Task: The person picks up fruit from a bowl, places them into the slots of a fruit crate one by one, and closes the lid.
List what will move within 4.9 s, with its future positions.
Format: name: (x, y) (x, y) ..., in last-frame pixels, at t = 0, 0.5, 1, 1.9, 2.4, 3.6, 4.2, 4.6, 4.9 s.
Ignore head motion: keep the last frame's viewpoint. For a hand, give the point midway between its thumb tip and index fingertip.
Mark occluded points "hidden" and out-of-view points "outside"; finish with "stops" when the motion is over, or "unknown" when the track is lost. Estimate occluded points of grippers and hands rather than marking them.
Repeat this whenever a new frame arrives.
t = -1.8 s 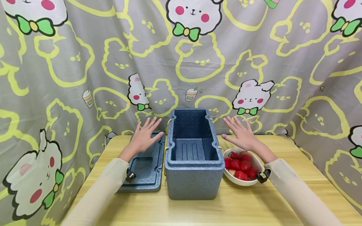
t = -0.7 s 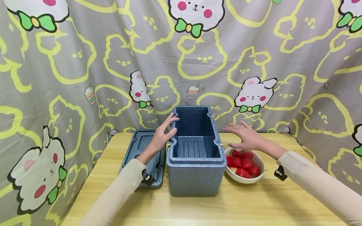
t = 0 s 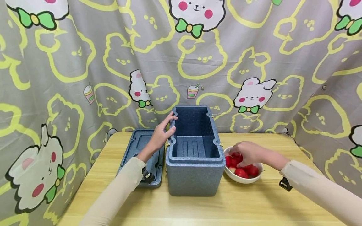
small red strawberry with green leaves: (236, 161) (236, 160) (235, 159) (234, 134) (235, 119) (213, 115) (199, 126) (194, 128) (192, 129)
right hand: (234, 162) (233, 163) (232, 162) (234, 137) (236, 120) (213, 116) (198, 128) (193, 130) (191, 131)

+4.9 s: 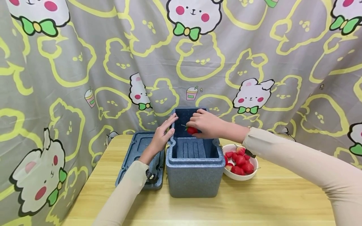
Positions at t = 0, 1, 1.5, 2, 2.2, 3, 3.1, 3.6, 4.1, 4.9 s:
small red strawberry with green leaves: (192, 130) (181, 156) stops
right hand: (191, 132) (199, 121) (217, 123) (223, 138) (224, 147) (224, 160) (224, 160) (224, 160) (225, 159) (224, 156)

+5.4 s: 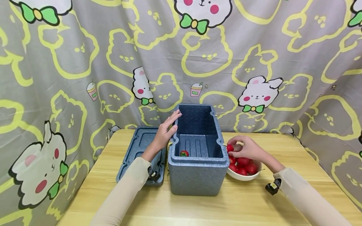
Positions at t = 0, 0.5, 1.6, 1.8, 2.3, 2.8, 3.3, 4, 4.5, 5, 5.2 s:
long red strawberry with yellow top: (230, 148) (233, 139) (232, 114) (228, 112) (214, 116) (208, 121) (193, 152) stops
right hand: (230, 151) (235, 141) (235, 115) (230, 114) (215, 118) (209, 122) (207, 123) (220, 123) (232, 130) (241, 142) (243, 147)

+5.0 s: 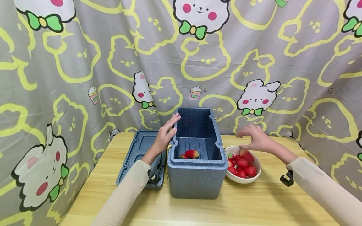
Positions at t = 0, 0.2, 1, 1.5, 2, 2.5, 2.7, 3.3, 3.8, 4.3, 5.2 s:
red and yellow strawberry with stem: (247, 156) (247, 156) (244, 152) (242, 152) (240, 150) (238, 150) (237, 149) (235, 141) (234, 133) (231, 128) (220, 115)
right hand: (240, 144) (242, 149) (244, 155) (243, 152) (240, 152) (238, 151) (238, 150) (236, 143) (235, 135) (232, 129) (222, 115)

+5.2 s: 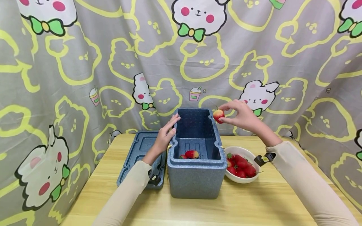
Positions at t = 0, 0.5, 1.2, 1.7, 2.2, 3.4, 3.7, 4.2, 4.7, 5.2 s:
red and yellow strawberry with stem: (219, 116) (212, 115) (198, 126) (194, 132) (193, 157) hidden hidden hidden hidden hidden
right hand: (221, 115) (213, 114) (198, 128) (194, 135) (192, 133) (234, 131) (238, 141) (240, 153) (241, 162) (241, 166)

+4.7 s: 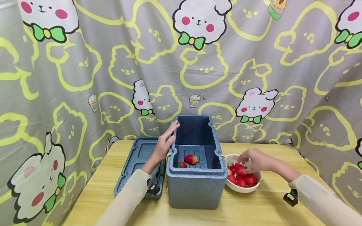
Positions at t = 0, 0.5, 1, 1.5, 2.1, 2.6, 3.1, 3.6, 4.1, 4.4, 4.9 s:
bright red strawberry: (242, 171) (241, 171) (240, 167) (239, 161) (231, 139) (221, 130) (208, 129) (201, 135) (198, 162) stops
right hand: (241, 170) (242, 174) (239, 168) (239, 162) (232, 140) (220, 131) (207, 130) (199, 136) (198, 137) (200, 136) (209, 130)

